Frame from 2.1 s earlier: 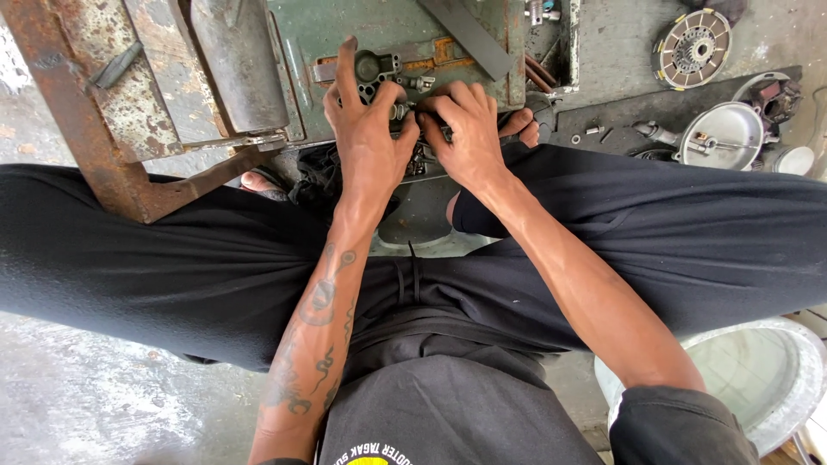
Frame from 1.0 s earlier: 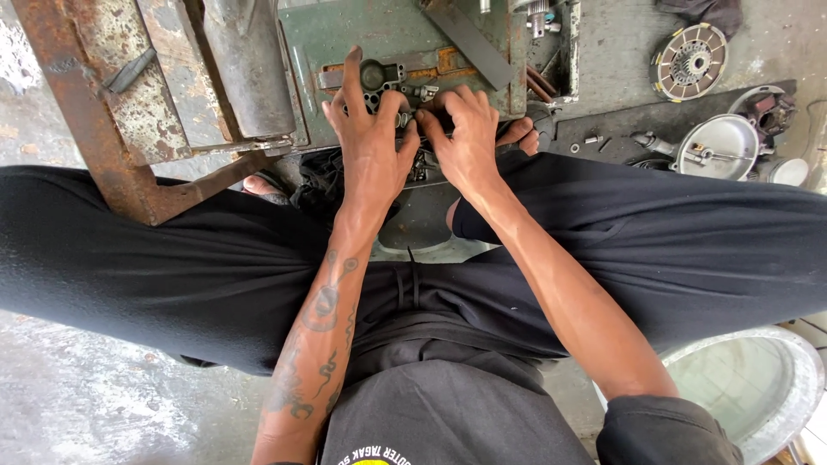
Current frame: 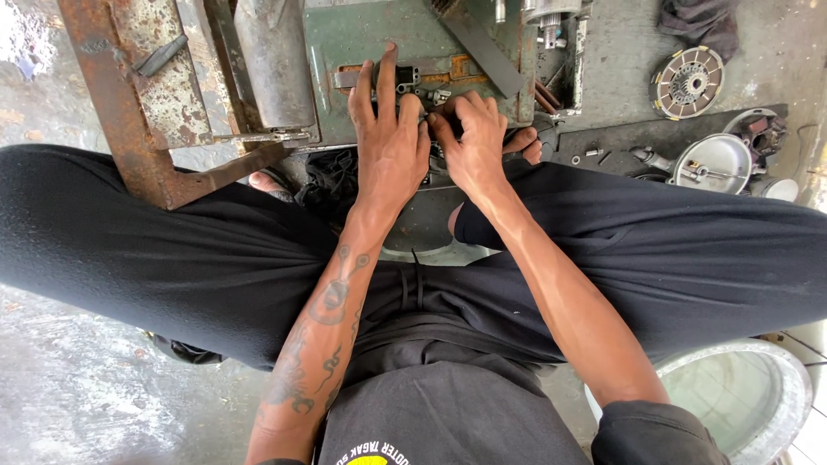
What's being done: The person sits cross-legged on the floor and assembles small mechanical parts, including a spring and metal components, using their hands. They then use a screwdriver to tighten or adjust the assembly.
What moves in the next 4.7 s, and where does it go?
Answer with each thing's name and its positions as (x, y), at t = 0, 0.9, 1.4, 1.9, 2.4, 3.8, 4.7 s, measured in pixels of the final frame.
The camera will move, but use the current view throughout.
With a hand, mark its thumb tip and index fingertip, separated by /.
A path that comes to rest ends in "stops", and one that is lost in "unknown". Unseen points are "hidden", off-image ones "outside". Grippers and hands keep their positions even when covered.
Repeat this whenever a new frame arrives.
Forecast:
left hand: (421, 119)/(412, 112) (422, 114)/(415, 105) (424, 118)/(418, 109) (423, 119)/(415, 112) (422, 122)/(415, 114) (405, 135)/(422, 104) (413, 135)/(421, 106)
right hand: (434, 119)/(441, 116) (434, 139)/(443, 119) (435, 130)/(444, 128) (432, 137)/(437, 130) (431, 141)/(438, 131) (433, 136)/(438, 130) (432, 135)/(437, 130)

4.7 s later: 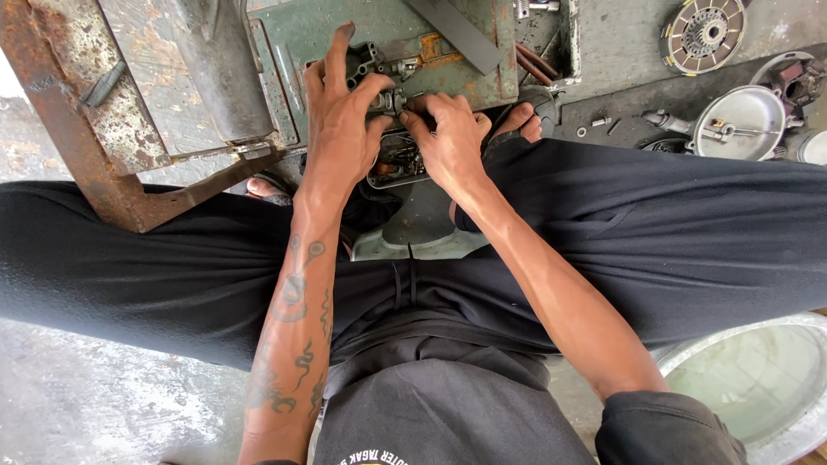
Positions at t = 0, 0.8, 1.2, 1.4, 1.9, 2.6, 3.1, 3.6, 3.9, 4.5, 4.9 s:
left hand: (385, 121)/(386, 89) (390, 124)/(387, 85) (384, 115)/(385, 83) (382, 119)/(384, 84) (393, 102)/(381, 88) (387, 102)/(383, 97) stops
right hand: (404, 118)/(411, 112) (400, 116)/(406, 118) (399, 105)/(411, 112) (397, 107)/(407, 115) (402, 119)/(407, 111) (395, 117)/(403, 120) (396, 118)/(399, 118) (397, 121)/(397, 118) (402, 104)/(407, 93) stops

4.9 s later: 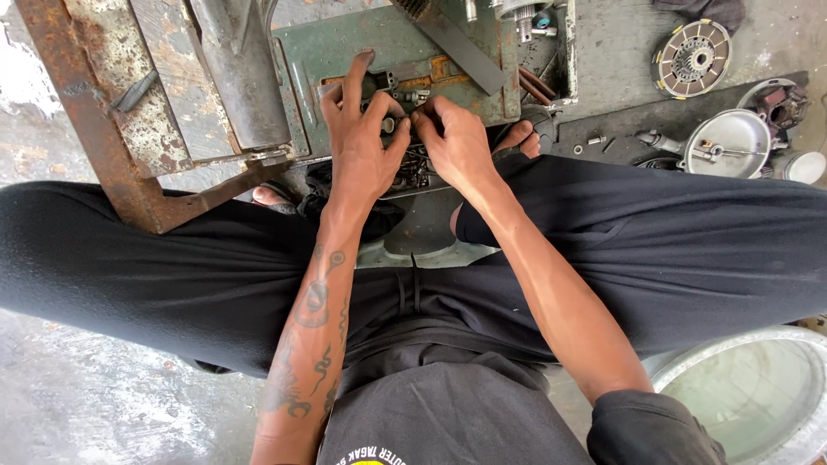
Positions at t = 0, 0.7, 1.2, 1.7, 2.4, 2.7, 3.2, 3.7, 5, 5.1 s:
right hand: (416, 116)/(422, 115) (415, 116)/(423, 115) (416, 112)/(424, 116) (415, 116)/(420, 116) (421, 136)/(421, 124) (427, 128)/(436, 118) (413, 132)/(418, 144) (413, 132)/(413, 141) stops

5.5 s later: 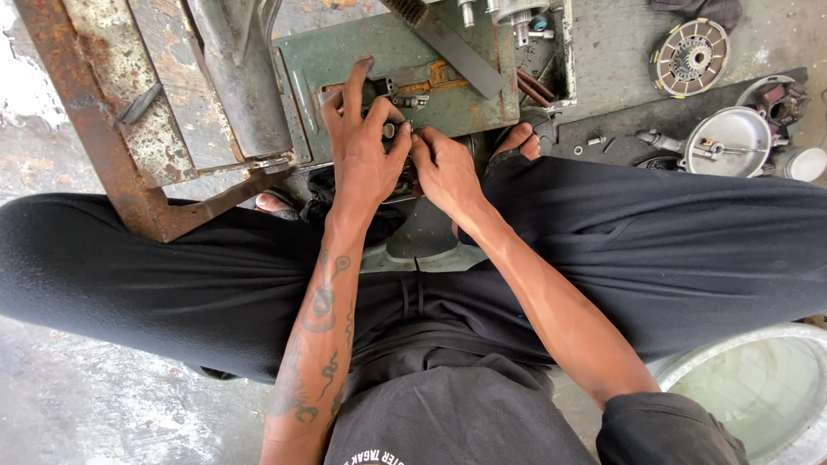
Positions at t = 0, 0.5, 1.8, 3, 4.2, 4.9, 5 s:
grey cast metal carburetor-like assembly: (388, 106) (388, 107) (390, 106) (388, 106) (387, 105) (402, 85) (402, 85)
left hand: (404, 128)/(397, 121) (404, 128)/(397, 120) (404, 129)/(398, 121) (404, 127)/(399, 121) (407, 120)/(392, 114) (592, 84)/(595, 69) (586, 62)/(584, 54)
right hand: (415, 138)/(412, 151) (412, 143)/(407, 146) (415, 121)/(426, 123) (415, 124)/(428, 121) (420, 121)/(431, 118) (602, 58)/(596, 68) (601, 33)/(595, 37)

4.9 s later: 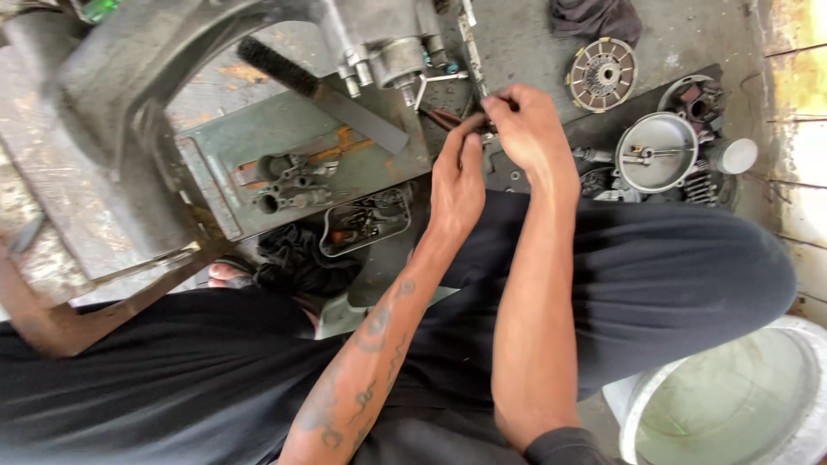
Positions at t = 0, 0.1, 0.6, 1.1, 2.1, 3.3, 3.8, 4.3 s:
grey cast metal carburetor-like assembly: (292, 182) (292, 182) (292, 182) (292, 182) hidden (275, 200) stops
screwdriver with teal and black handle: (439, 62) (439, 62) (439, 62) (427, 55) (336, 243) (364, 236) (361, 230) (363, 227)
left hand: (475, 136)/(481, 115) (476, 106)/(480, 92) (433, 106)/(429, 100) (432, 86)/(440, 105) (290, 200)/(330, 195) (284, 208)/(279, 204) (277, 200)/(270, 205) (287, 203)/(278, 204)
right hand: (489, 101)/(490, 107) (492, 69)/(490, 72) (438, 88)/(445, 62) (446, 85)/(460, 79) (349, 266)/(363, 224) (388, 249)/(385, 216) (388, 241)/(373, 209) (390, 237)/(375, 206)

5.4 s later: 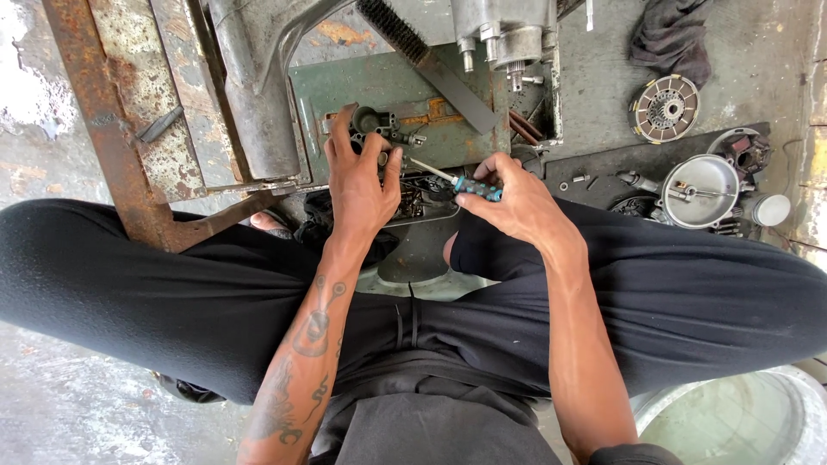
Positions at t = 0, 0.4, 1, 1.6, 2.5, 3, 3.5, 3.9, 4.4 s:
grey cast metal carburetor-like assembly: (381, 137) (381, 137) (381, 137) (381, 136) (380, 133) (378, 108) (383, 103) stops
screwdriver with teal and black handle: (460, 183) (461, 182) (460, 181) (458, 183) (464, 176) (464, 177) (464, 173) stops
left hand: (398, 152)/(385, 148) (399, 151)/(387, 147) (399, 150)/(388, 149) (400, 150)/(390, 147) (400, 152)/(394, 147) (398, 128)/(389, 122) (402, 128)/(395, 120) stops
right hand: (462, 199)/(481, 177) (465, 188)/(476, 177) (457, 197)/(473, 174) (454, 203)/(472, 181) (465, 184)/(476, 178) (469, 199)/(478, 176) (469, 193)/(475, 166) (470, 184)/(473, 158) (470, 182)/(472, 156)

